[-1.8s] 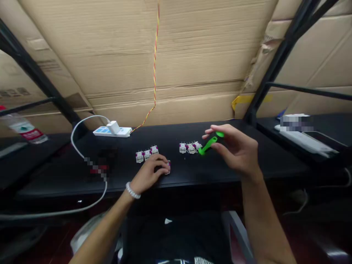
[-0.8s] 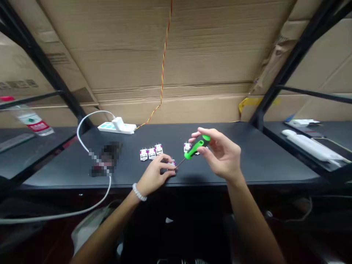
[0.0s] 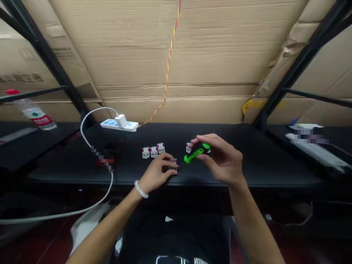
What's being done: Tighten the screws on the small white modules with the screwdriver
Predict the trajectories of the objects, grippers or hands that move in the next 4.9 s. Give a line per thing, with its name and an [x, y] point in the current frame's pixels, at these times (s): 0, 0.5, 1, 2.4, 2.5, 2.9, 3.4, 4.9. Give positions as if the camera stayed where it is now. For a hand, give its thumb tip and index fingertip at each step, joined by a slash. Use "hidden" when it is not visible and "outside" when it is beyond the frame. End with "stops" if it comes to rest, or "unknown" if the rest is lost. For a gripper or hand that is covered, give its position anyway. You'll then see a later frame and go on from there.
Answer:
green and black screwdriver: [194, 155] [195, 154] [193, 154] [177, 142] [180, 140] [182, 140] [182, 143] [180, 143]
right hand: [196, 157]/[198, 138] [197, 156]/[199, 137] [195, 157]/[196, 137] [182, 137]/[173, 123] [185, 133]/[178, 123] [187, 136]/[181, 119] [182, 141]/[178, 125] [182, 141]/[179, 126]

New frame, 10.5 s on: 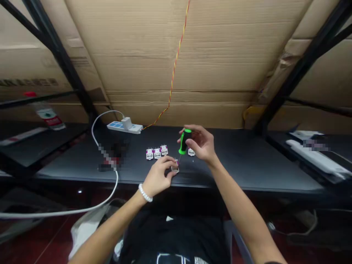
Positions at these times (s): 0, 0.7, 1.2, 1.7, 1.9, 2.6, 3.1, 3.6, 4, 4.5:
green and black screwdriver: [184, 145] [184, 145] [230, 144] [254, 145] [257, 145] [253, 145] [254, 146] [251, 147] [247, 147] [245, 147]
small white and magenta module: [175, 167] [175, 167] [176, 155] hidden hidden hidden hidden [171, 147] stops
small white and magenta module: [191, 152] [191, 152] [191, 152] [194, 152] [190, 152] [179, 166] stops
left hand: [174, 171]/[178, 170] [175, 171]/[178, 171] [174, 157]/[180, 153] [189, 154]/[194, 151] [186, 157]/[189, 155] [189, 157]/[191, 161] [190, 153]/[194, 159] [187, 153]/[193, 159] stops
right hand: [185, 143]/[184, 128] [182, 143]/[183, 129] [239, 140]/[250, 122] [267, 143]/[285, 123] [268, 142]/[285, 123] [261, 145]/[275, 125] [261, 145]/[277, 125] [255, 146]/[272, 126] [250, 146]/[264, 126] [250, 145]/[260, 125]

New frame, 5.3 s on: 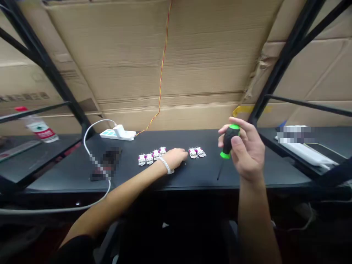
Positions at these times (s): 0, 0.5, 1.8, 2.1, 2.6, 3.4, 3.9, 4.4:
green and black screwdriver: [228, 146] [215, 150] [198, 152] stops
left hand: [180, 157]/[184, 162] [175, 147]/[178, 150] [166, 168]/[172, 171] [165, 168]/[170, 171] [166, 170]/[172, 173] [166, 166]/[171, 169] stops
right hand: [233, 137]/[230, 121] [218, 143]/[211, 126] [195, 155]/[186, 141] stops

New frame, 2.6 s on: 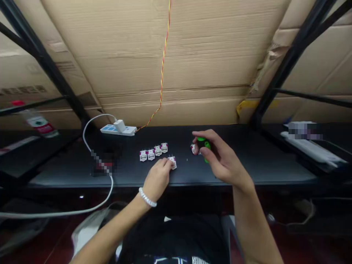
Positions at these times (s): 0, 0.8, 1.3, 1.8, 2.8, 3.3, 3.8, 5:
green and black screwdriver: [204, 147] [205, 146] [205, 147] [204, 147] [189, 143] [185, 144] [184, 146] [169, 142]
right hand: [201, 149]/[191, 135] [200, 149]/[191, 134] [200, 150]/[191, 135] [200, 150]/[191, 135] [186, 139]/[195, 129] [182, 143]/[189, 132] [182, 144]/[189, 133] [165, 143]/[162, 128]

